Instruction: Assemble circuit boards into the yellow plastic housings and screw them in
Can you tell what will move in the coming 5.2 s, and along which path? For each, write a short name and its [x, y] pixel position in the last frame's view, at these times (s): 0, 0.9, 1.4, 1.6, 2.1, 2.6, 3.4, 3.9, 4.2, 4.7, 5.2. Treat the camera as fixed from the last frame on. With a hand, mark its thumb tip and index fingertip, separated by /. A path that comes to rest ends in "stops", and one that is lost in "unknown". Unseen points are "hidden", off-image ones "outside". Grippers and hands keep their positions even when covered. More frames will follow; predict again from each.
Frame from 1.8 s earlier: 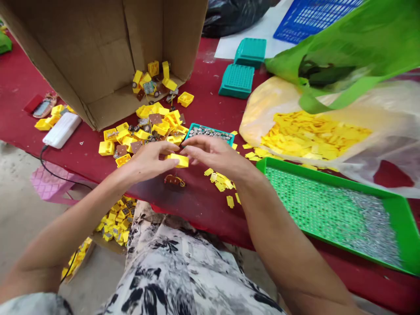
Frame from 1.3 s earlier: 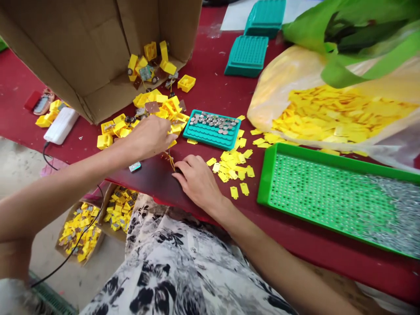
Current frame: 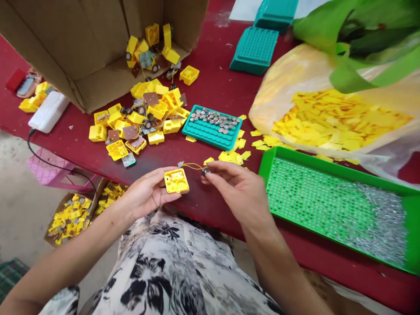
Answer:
yellow plastic housing: [176, 181] [187, 190] [187, 189] [185, 188] [184, 202] [172, 195] [178, 198] [186, 200] [189, 203] [185, 201] [188, 199]
circuit board with wired speaker: [182, 164] [186, 169] [190, 173] [188, 167] [198, 177] [181, 172] [166, 214] [173, 214] [179, 216] [179, 206] [184, 202]
left hand: [168, 173]/[176, 169] [185, 181]/[192, 180] [201, 196]/[196, 185] [196, 191]/[192, 183] [199, 206]/[197, 193] [186, 194]/[182, 187] [187, 202]/[188, 188] [190, 196]/[196, 191] [195, 201]/[201, 193] [183, 214]/[195, 187] [190, 218]/[196, 185]
right hand: [204, 172]/[204, 166] [199, 192]/[193, 190] [200, 194]/[190, 195] [217, 188]/[211, 177] [212, 168]/[202, 185] [184, 171]/[190, 165] [190, 223]/[174, 223] [200, 226]/[180, 220] [206, 232]/[185, 225] [195, 201]/[190, 211] [197, 196]/[190, 203]

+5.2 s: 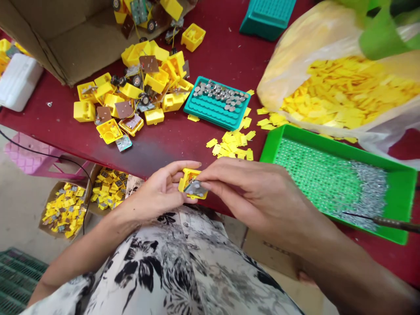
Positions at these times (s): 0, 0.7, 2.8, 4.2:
yellow plastic housing: [193, 183] [193, 183] [242, 182] [239, 180]
circuit board with wired speaker: [194, 187] [196, 188] [242, 183] [239, 180]
left hand: [196, 203]/[202, 167] [200, 203]/[204, 169] [257, 180]/[242, 164] [254, 177]/[240, 162]
right hand: [205, 180]/[197, 187] [202, 178]/[194, 184] outside/[391, 136] unknown

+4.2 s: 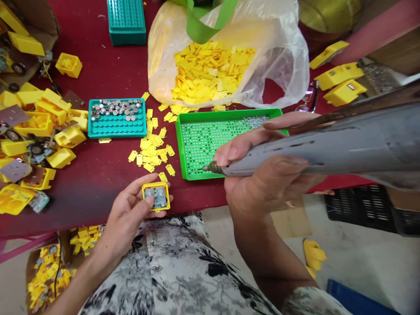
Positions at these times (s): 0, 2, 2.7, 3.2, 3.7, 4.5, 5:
yellow plastic housing: [156, 197] [181, 214] [151, 191] [110, 199] [92, 198] [89, 190] [87, 193]
circuit board with wired speaker: [156, 198] [182, 216] [151, 192] [110, 200] hidden hidden hidden
left hand: [159, 193]/[157, 175] [185, 211]/[193, 195] [153, 193]/[156, 177] [104, 193]/[115, 178] [86, 198]/[101, 177] [81, 190]/[91, 171] [81, 195]/[90, 172]

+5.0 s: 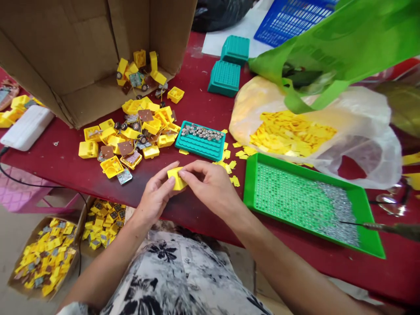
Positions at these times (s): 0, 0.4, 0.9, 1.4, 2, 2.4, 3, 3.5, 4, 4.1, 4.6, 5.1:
yellow plastic housing: [177, 179] [175, 177] [179, 178] [174, 173] [174, 176] [175, 178] [176, 180] [181, 178] [195, 187] [196, 188] [199, 187] [194, 192]
left hand: [179, 177]/[180, 164] [175, 175]/[178, 163] [175, 175]/[181, 164] [170, 171]/[175, 158] [172, 174]/[177, 163] [174, 176]/[177, 164] [176, 179]/[182, 166] [188, 177]/[183, 160] [205, 188]/[197, 173] [207, 190]/[199, 175] [208, 188]/[199, 175] [206, 189]/[194, 178]
right hand: [180, 172]/[176, 176] [182, 172]/[177, 174] [210, 143]/[212, 146] [212, 135]/[209, 138] [200, 149]/[199, 153] [177, 171]/[178, 174] [174, 176]/[188, 173] [182, 191]/[183, 186] [202, 190]/[194, 195] [205, 189]/[197, 194] [207, 190]/[201, 194] [203, 187]/[204, 192]

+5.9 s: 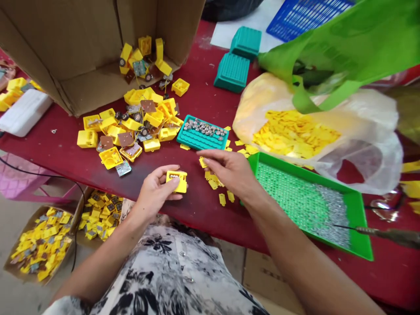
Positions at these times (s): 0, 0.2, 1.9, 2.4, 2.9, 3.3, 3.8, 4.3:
yellow plastic housing: [177, 182] [177, 180] [199, 177] [228, 192] [233, 196] stops
gray electric screwdriver: [398, 237] [398, 237] [398, 237] hidden hidden outside outside outside
small yellow battery cover: [203, 162] [200, 165] [199, 173] [228, 188] [233, 192] stops
left hand: [182, 178]/[179, 168] [183, 176]/[179, 168] [210, 183]/[204, 168] [242, 199]/[226, 181] [248, 203]/[233, 186] [245, 201]/[231, 185] stops
right hand: [201, 159]/[196, 154] [199, 160]/[202, 162] unknown

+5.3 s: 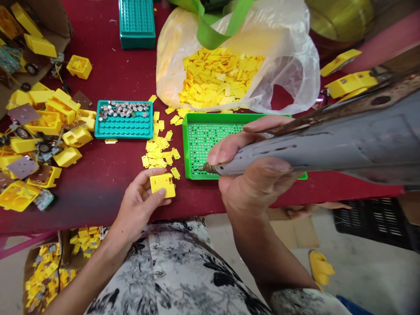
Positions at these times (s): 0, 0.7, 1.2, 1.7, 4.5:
yellow plastic housing: [163, 186] [165, 186] [168, 196] [159, 198] [165, 204]
gray electric screwdriver: [331, 142] [330, 158] [303, 178] hidden hidden
small yellow battery cover: [161, 182] [163, 182] [169, 191] [159, 193] [163, 198]
left hand: [171, 188]/[164, 173] [173, 187]/[166, 173] [165, 187]/[176, 185] [161, 199]/[168, 186] [174, 199]/[174, 193]

